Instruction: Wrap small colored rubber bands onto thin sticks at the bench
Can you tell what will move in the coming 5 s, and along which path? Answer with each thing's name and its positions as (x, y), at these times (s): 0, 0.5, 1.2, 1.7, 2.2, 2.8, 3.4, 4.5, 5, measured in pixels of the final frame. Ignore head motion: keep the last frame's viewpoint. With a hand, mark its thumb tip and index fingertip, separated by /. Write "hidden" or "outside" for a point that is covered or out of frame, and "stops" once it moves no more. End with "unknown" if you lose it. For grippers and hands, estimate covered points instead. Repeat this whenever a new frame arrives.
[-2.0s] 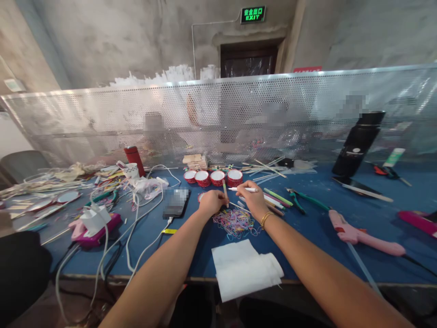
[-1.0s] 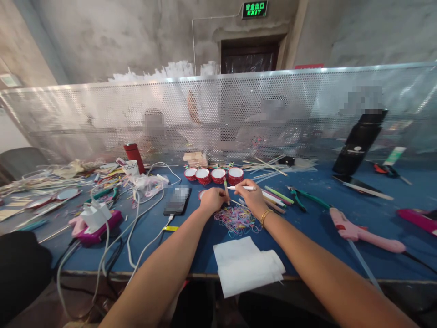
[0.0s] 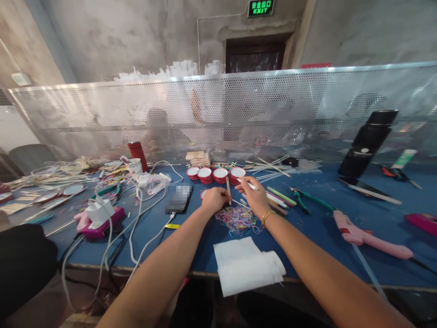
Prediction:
left hand: (230, 198)/(231, 198) (231, 199)/(231, 197) (230, 199)/(231, 197) (230, 199)/(230, 193) (208, 191)/(209, 189) (233, 196)/(233, 199) stops
right hand: (241, 179)/(240, 182) (237, 180)/(233, 176) (240, 177)/(240, 174) (241, 177)/(240, 174) (240, 177)/(239, 174) (245, 174)/(242, 171) (242, 185)/(245, 185) (240, 185)/(241, 188) (240, 186)/(241, 189)

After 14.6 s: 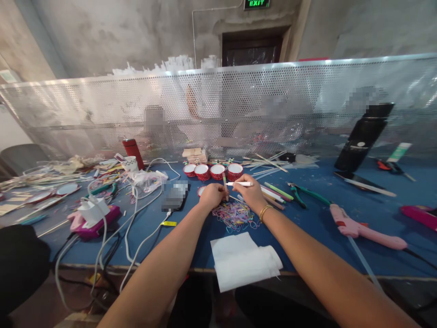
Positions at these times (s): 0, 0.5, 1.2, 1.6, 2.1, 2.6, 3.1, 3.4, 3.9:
white marker pen: (239, 184) (239, 184) (242, 182) (243, 181) (246, 179) (245, 182) stops

